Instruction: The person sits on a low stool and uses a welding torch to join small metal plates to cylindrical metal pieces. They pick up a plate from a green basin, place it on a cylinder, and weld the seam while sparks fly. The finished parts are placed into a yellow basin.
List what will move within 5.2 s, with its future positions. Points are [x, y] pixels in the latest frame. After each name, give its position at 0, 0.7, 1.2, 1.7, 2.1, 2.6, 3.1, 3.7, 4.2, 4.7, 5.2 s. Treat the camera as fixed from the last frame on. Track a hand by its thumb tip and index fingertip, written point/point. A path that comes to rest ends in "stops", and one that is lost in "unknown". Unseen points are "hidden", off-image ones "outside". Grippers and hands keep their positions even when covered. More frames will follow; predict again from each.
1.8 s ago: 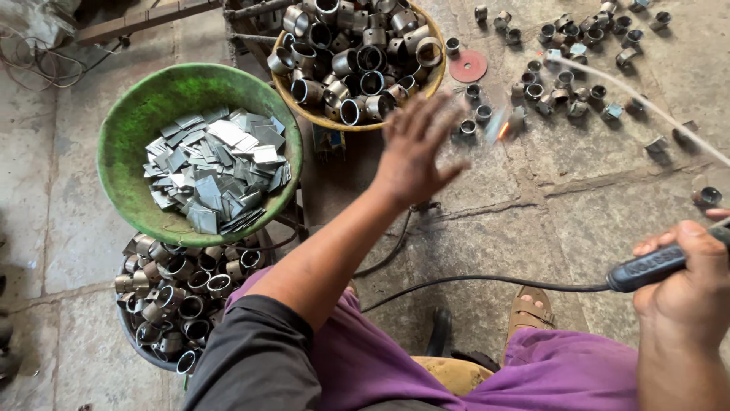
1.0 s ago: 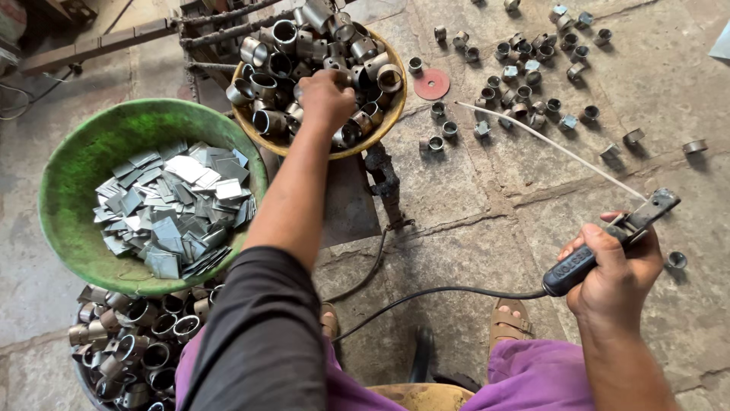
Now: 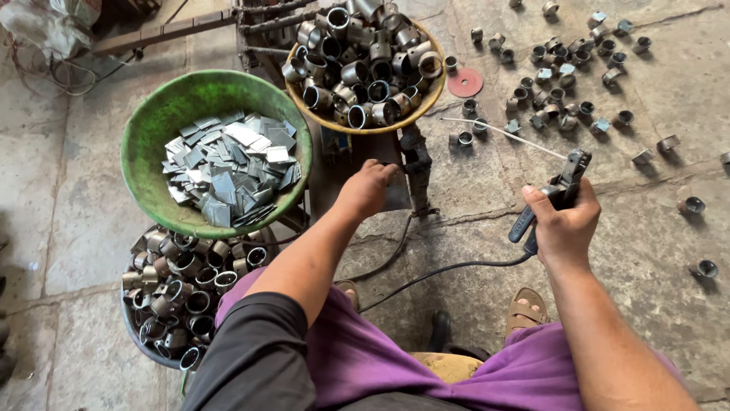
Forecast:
welding electrode holder with rod: [554, 196] [551, 201] [545, 205] [551, 206] [548, 215] [547, 226] [543, 229] [523, 241] [509, 245] stops
small square metal plate: hidden hidden hidden [267, 153] [385, 169] [388, 175] stops
left hand: [379, 184]/[395, 174] [286, 169]/[293, 145] [275, 168]/[292, 160] [268, 173]/[283, 158] [382, 184]/[377, 164] [389, 191]/[382, 157] [390, 190]/[379, 154] [389, 190]/[382, 169] [388, 190]/[379, 180] [387, 194]/[380, 181] [384, 194]/[376, 177]
right hand: [528, 190]/[553, 192] [527, 200]/[547, 194] [521, 203]/[541, 194] [525, 207]/[544, 199] [519, 222]/[541, 211] [513, 235]/[538, 218] [509, 239]/[535, 220] [490, 253]/[516, 230] [477, 258]/[504, 232] [475, 258]/[501, 232] [472, 258]/[498, 233]

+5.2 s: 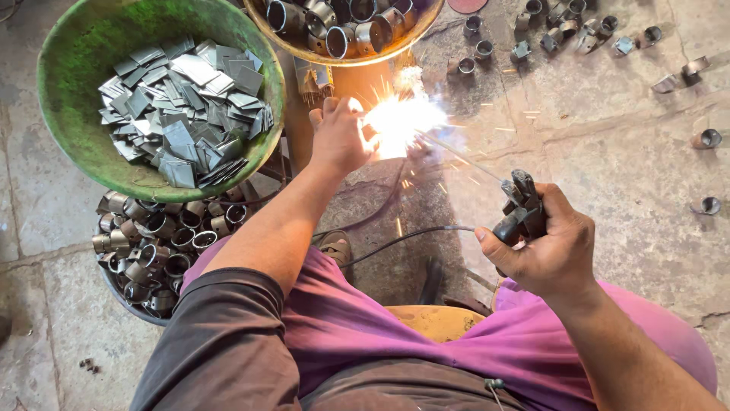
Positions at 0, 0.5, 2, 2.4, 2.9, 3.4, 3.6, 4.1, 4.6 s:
welding electrode holder with rod: [520, 213] [550, 205] [491, 211] [595, 181] [625, 181] [666, 184] [667, 191] [664, 175] [647, 164]
short metal cylinder: [379, 123] [383, 121] hidden [382, 120] [393, 125] [417, 177] [533, 88] hidden hidden
small square metal plate: [381, 118] [386, 117] hidden [385, 116] [395, 122] [419, 175] [529, 90] hidden hidden
short metal cylinder: hidden hidden hidden hidden hidden hidden hidden outside [386, 86]
left hand: [377, 141]/[366, 120] [376, 142]/[372, 109] [330, 82]/[324, 51] [367, 128]/[370, 78] [389, 137]/[406, 87] [407, 199]/[427, 166] [459, 110]/[456, 42] [308, 3]/outside [370, 105]/[388, 95]
right hand: [479, 230]/[512, 199] [506, 217]/[544, 191] [457, 227]/[485, 192] [557, 183]/[589, 168] [595, 180]/[619, 171] [651, 173]/[665, 167] [698, 162]/[703, 159] [658, 159]/[665, 157] [639, 145]/[652, 136]

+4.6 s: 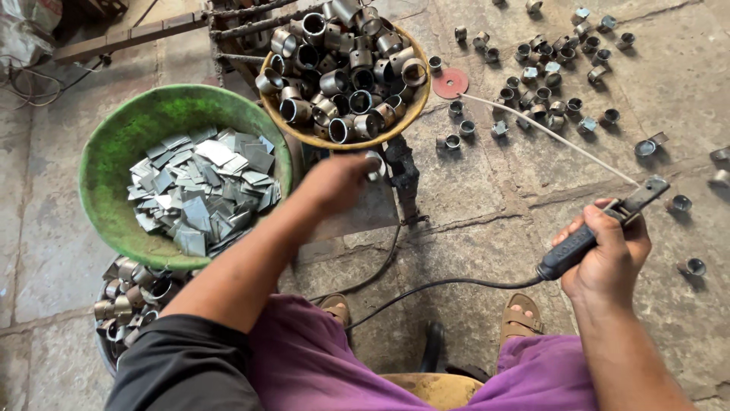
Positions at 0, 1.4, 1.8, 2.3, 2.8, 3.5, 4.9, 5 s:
welding electrode holder with rod: [602, 227] [566, 228] [543, 230] [520, 259] [514, 259] [507, 271] [497, 273] [506, 268]
short metal cylinder: [373, 166] [365, 206] [365, 206] [363, 205] [367, 203] stops
small square metal plate: hidden [204, 166] [328, 195] [367, 200] [370, 198] stops
left hand: [362, 177]/[377, 168] [243, 170]/[222, 159] [331, 209]/[314, 187] [370, 211]/[357, 189] [372, 214]/[365, 202] [371, 213]/[364, 202] [363, 217]/[362, 197] [366, 217]/[365, 198]
right hand: [592, 211]/[602, 204] [549, 214]/[561, 213] [522, 223]/[540, 211] [486, 272]/[510, 246] [481, 275]/[505, 248] [473, 285]/[501, 258] [463, 284]/[489, 259] [469, 279]/[499, 256]

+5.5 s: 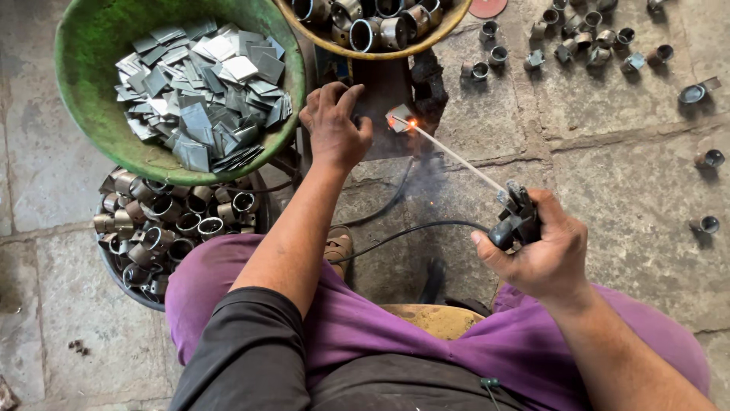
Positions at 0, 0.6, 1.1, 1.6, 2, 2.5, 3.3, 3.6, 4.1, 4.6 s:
welding electrode holder with rod: [517, 218] [506, 216] [535, 213] [524, 221] [506, 219] [505, 218] [539, 218] [532, 215] [542, 213] [588, 204]
left hand: [364, 121]/[362, 89] [352, 118]/[356, 84] [354, 111]/[350, 76] [356, 103]/[353, 58] [355, 103]/[350, 58] [355, 100]/[353, 56] [358, 103]/[356, 55] [358, 103]/[357, 56] [365, 102]/[366, 53] [399, 147]/[414, 90]
right hand: [478, 233]/[509, 206] [471, 231]/[499, 199] [492, 225]/[527, 201] [485, 235]/[518, 211] [471, 236]/[502, 205] [469, 234]/[502, 204] [497, 231]/[533, 199] [492, 231]/[526, 199] [498, 232]/[536, 203] [543, 209]/[585, 194]

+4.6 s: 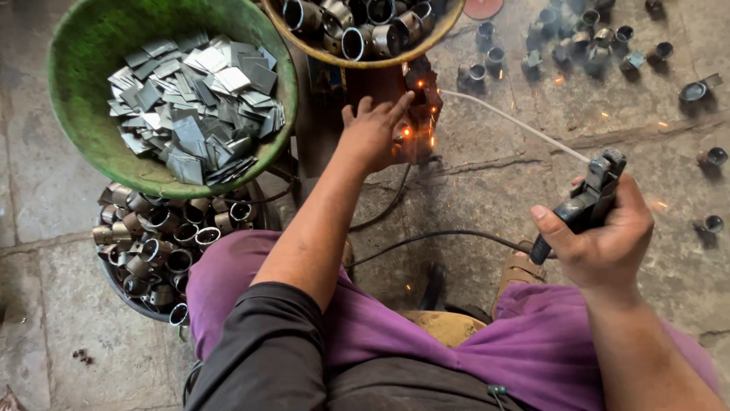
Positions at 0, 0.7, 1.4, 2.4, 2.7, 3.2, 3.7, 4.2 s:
welding electrode holder with rod: [584, 202] [683, 204] [679, 183] [635, 165] [622, 165] [604, 164] [589, 162] [590, 163]
short metal cylinder: [403, 136] [436, 178] hidden hidden hidden hidden hidden hidden
small square metal plate: [404, 131] [439, 176] hidden hidden hidden hidden hidden hidden
short metal cylinder: hidden outside outside [417, 112] [426, 116] [405, 121] [388, 126] [390, 122]
left hand: [397, 150]/[411, 93] [430, 200]/[451, 161] [479, 21]/outside [420, 136]/[407, 81] [423, 139]/[420, 95] [411, 135]/[402, 105] [388, 152]/[390, 103] [397, 144]/[384, 108]
right hand: [539, 208]/[580, 192] [662, 194]/[690, 187] [666, 165]/[693, 157] [625, 145]/[646, 143] [597, 153]/[624, 151] [577, 156]/[602, 150] [558, 156]/[587, 153] [558, 157]/[586, 159]

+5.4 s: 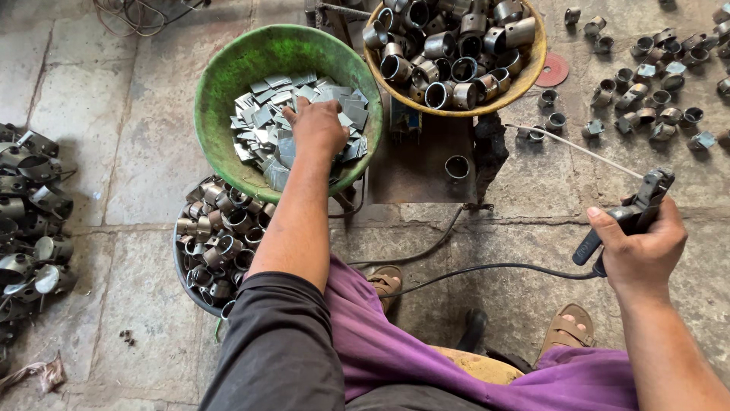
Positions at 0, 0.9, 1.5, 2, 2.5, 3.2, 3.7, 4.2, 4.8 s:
welding electrode holder with rod: [626, 217] [631, 235] [608, 247] [586, 259] [572, 264] [570, 261] [586, 259] [589, 257] [546, 254]
small square metal plate: [325, 114] [456, 166] [452, 165] [453, 165] [452, 166] [450, 166] [450, 166] [451, 165] [456, 165]
left hand: [344, 131]/[337, 114] [449, 180]/[449, 151] [444, 181]/[444, 160] [445, 182]/[444, 171] [443, 180]/[443, 173] [436, 189]/[440, 171] [437, 186]/[432, 170] [440, 182]/[443, 160] [415, 130]/[419, 101]
right hand: [593, 213]/[623, 221] [593, 234]/[622, 228] [567, 246]/[606, 229] [546, 271]/[581, 249] [534, 274]/[569, 249] [532, 271]/[564, 246] [544, 266]/[582, 241] [546, 266]/[586, 245] [512, 263]/[542, 238]

